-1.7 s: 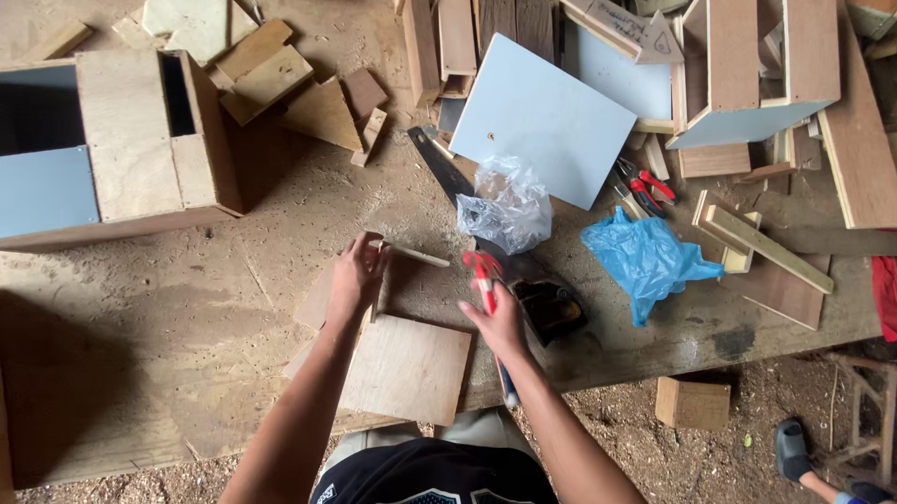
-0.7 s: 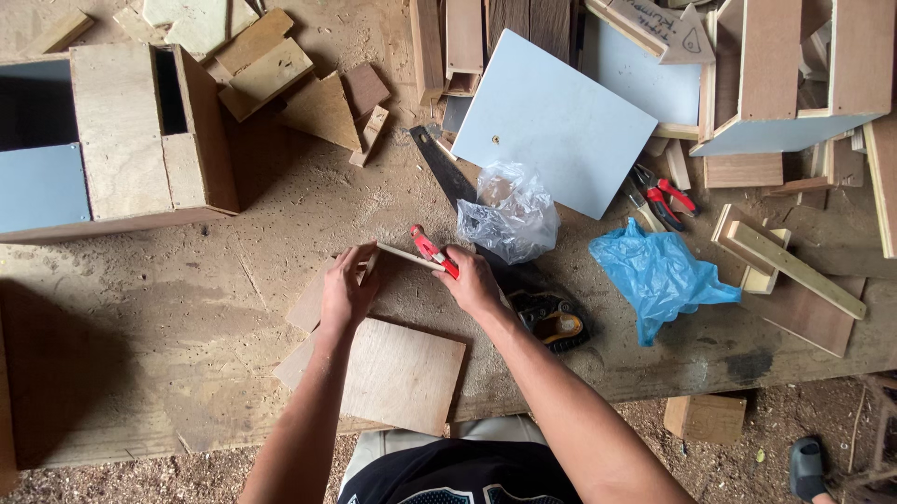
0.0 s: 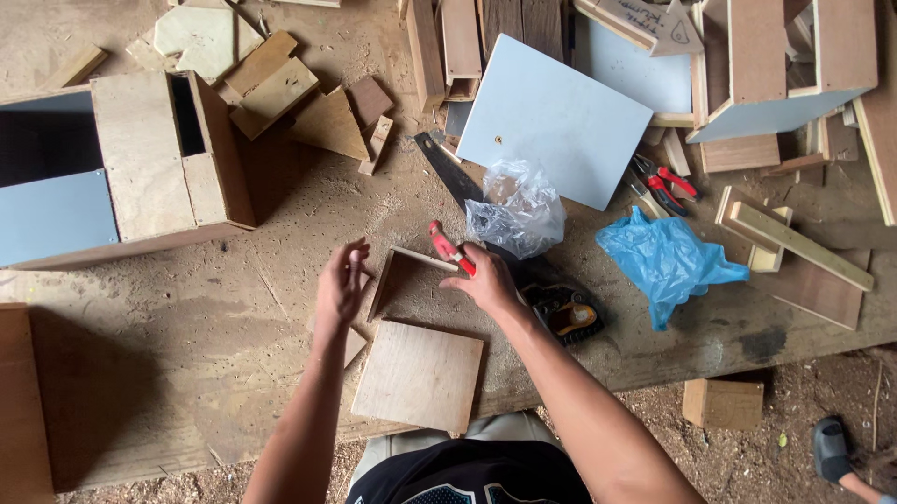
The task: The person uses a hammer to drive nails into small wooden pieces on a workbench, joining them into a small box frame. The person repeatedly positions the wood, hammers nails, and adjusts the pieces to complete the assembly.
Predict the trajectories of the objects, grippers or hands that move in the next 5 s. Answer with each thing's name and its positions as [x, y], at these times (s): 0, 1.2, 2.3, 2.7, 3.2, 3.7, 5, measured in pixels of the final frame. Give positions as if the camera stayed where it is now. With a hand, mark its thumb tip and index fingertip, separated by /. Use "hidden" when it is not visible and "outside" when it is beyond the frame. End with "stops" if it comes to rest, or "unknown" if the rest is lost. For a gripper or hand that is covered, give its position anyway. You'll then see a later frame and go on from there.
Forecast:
red claw hammer: [469, 269] [523, 354] [505, 320] [512, 289] [472, 337] [455, 347] [511, 315]
L-shaped wooden corner assembly: [404, 269] [405, 291] [442, 308] [439, 305] [421, 304] [433, 303] [441, 305]
left hand: [361, 250]/[365, 239] [374, 296]/[370, 266] [427, 329]/[419, 288] [424, 326]/[410, 291] [418, 322]/[409, 285] [420, 325]/[411, 287] [428, 317]/[424, 279]
right hand: [441, 283]/[459, 260] [504, 344]/[515, 348] [473, 305]/[479, 297] [483, 272]/[489, 276] [457, 340]/[453, 317] [439, 345]/[442, 332] [465, 322]/[474, 283]

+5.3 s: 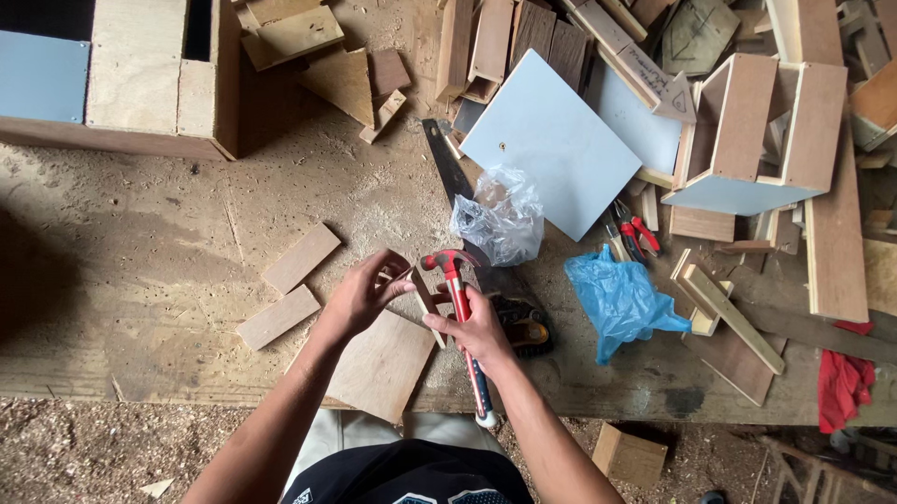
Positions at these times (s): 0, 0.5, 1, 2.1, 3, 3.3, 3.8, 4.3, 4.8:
red claw hammer: [465, 325] [490, 332] [497, 323] [453, 260] [461, 276] stops
L-shaped wooden corner assembly: [419, 291] [460, 314] [460, 309] [400, 265] [394, 269] [395, 270] [406, 271] stops
small rectangular plywood slat: [278, 316] [278, 316] [278, 316] [278, 316] [278, 316] [278, 316] [278, 316] [302, 332] [293, 346]
small rectangular plywood slat: [301, 258] [301, 258] [301, 258] [301, 258] [301, 258] [301, 258] [301, 258] [301, 258] [326, 276]
left hand: [415, 288]/[403, 266] [413, 316]/[422, 287] [405, 305]/[410, 290] [356, 291]/[359, 263] [350, 287]/[364, 259] [354, 288]/[364, 260] [306, 324]/[276, 287] [295, 364]/[284, 322] [282, 363]/[288, 329]
right hand: [427, 322]/[440, 295] [441, 338]/[444, 300] [444, 314]/[447, 293] [439, 255]/[448, 240] [409, 283]/[403, 257] [404, 283]/[398, 257] [427, 339]/[444, 321] [418, 359]/[434, 326] [341, 273]/[323, 240]

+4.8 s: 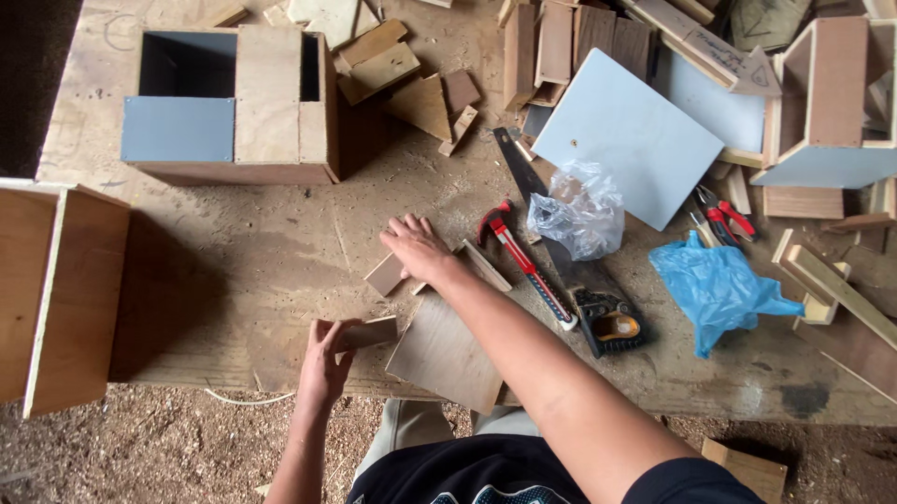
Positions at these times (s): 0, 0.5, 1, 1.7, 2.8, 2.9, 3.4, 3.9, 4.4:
small rectangular plywood slat: [364, 333] [418, 340] [449, 337] [439, 328] [436, 331] [436, 331] [440, 332] [459, 327] [459, 313]
small rectangular plywood slat: [391, 270] [488, 303] [484, 323] [453, 317] [440, 332] [440, 332] [443, 335] [459, 325] [463, 315]
left hand: [356, 350]/[360, 319] [410, 344]/[407, 324] [433, 346]/[429, 318] [439, 339]/[421, 305] [437, 335]/[427, 302] [438, 335]/[426, 302] [444, 331]/[433, 301] [447, 318]/[435, 291] [446, 332]/[445, 295]
right hand: [405, 270]/[388, 240] [489, 309]/[498, 292] [469, 327]/[503, 304] [451, 338]/[460, 330] [442, 347]/[445, 320] [442, 347]/[445, 321] [446, 346]/[449, 315] [454, 338]/[446, 298] [454, 339]/[442, 296]

